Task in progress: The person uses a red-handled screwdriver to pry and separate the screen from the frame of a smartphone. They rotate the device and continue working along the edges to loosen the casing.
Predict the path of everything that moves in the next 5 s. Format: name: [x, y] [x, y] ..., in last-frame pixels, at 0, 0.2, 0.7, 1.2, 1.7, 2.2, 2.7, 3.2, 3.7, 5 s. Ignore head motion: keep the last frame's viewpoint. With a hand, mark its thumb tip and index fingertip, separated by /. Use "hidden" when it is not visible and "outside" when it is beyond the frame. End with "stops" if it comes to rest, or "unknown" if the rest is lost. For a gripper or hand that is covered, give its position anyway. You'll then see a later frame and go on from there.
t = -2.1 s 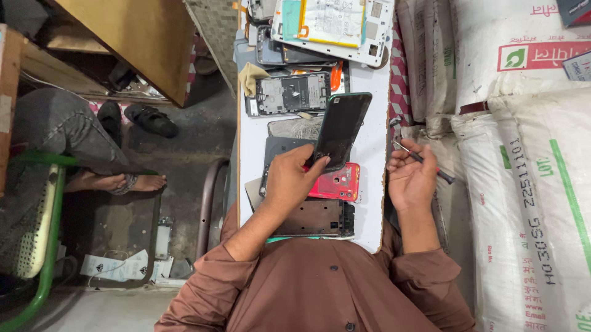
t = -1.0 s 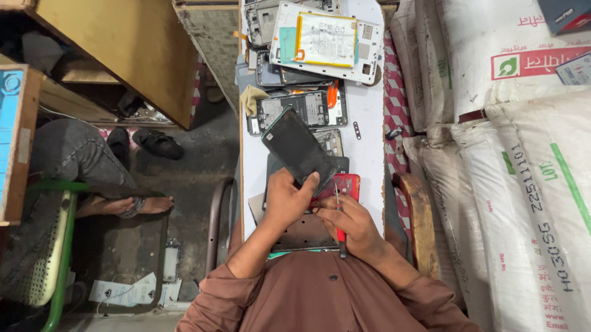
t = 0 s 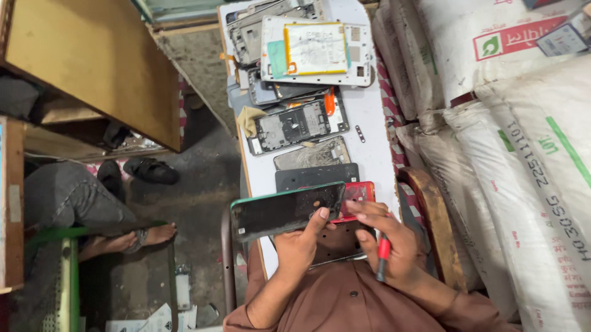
green-edged smartphone with black screen: [287, 211] [294, 202] [294, 206] [292, 200] [284, 195] [285, 197] [291, 204] [289, 206] [285, 209] [301, 214]
red-handled screwdriver: [383, 251] [367, 224] [366, 216] [364, 214] [359, 217] [359, 216] [347, 226] [342, 228] [351, 223] [354, 220]
left hand: [323, 210]/[322, 204] [327, 210]/[329, 206] [326, 204]/[325, 202] [320, 199]/[325, 200] [313, 198]/[319, 192] [315, 200]/[319, 194] [317, 202]/[311, 180] [318, 204]/[314, 186] [314, 201]/[312, 180] [318, 203]/[315, 176]
right hand: [359, 231]/[362, 216] [344, 211]/[351, 191] [347, 200]/[344, 189] [349, 204]/[344, 191] [341, 208]/[340, 198] [342, 207]/[340, 197] [333, 209]/[331, 191] [330, 210]/[329, 184] [335, 211]/[335, 195] [338, 207]/[336, 194]

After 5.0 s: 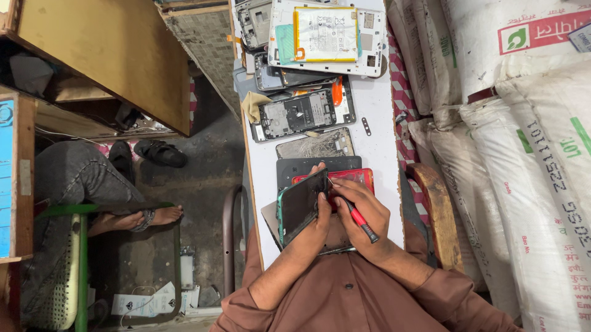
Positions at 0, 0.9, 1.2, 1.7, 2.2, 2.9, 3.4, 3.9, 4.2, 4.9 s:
green-edged smartphone with black screen: [302, 205] [314, 210] [313, 209] [313, 208] [318, 209] [323, 211] [323, 211] [321, 210] [313, 205] [313, 205]
left hand: [321, 195]/[318, 168] [324, 198]/[322, 170] [324, 197]/[322, 171] [324, 197]/[321, 170] [325, 197]/[322, 170] [329, 202]/[326, 171] [328, 202]/[326, 171] [326, 201]/[326, 172] [323, 196]/[323, 172] [327, 197]/[326, 177]

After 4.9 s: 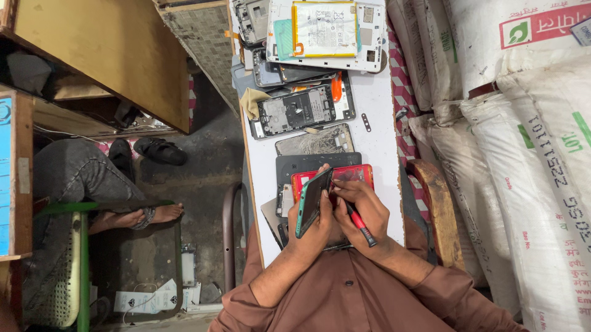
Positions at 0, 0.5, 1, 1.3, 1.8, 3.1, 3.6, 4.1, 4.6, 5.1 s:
red-handled screwdriver: [355, 218] [353, 219] [355, 217] [356, 216] [355, 215] [357, 214] [358, 213] [362, 209] stops
left hand: [327, 195]/[326, 174] [324, 191]/[324, 168] [324, 193]/[324, 170] [323, 193]/[324, 170] [325, 194]/[324, 167] [325, 200]/[325, 169] [322, 207]/[326, 168] [323, 193]/[325, 171] stops

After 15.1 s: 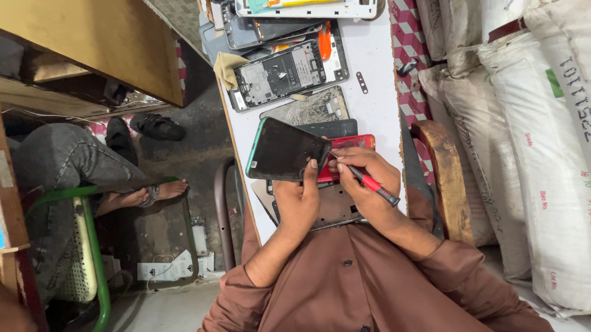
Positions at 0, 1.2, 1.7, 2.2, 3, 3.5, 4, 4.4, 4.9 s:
green-edged smartphone with black screen: [287, 151] [321, 169] [311, 161] [311, 160] [307, 156] [310, 149] [308, 150] [298, 146] [283, 131]
red-handled screwdriver: [367, 180] [369, 178] [372, 174] [373, 174] [369, 177] [370, 174] [371, 169] [382, 166] [355, 161]
left hand: [313, 163]/[316, 163] [315, 172]/[326, 142] [320, 166]/[321, 163] [322, 165]/[322, 163] [319, 164]/[323, 149] [321, 160]/[324, 160] [320, 160]/[322, 156] [316, 158]/[318, 156] [308, 142]/[317, 141]
right hand: [343, 166]/[343, 159] [345, 161]/[345, 154] [346, 160]/[343, 155] [348, 159]/[345, 153] [345, 163]/[346, 156] [345, 158]/[343, 152] [348, 156]/[344, 150] [358, 157]/[349, 148] [334, 147]/[334, 134]

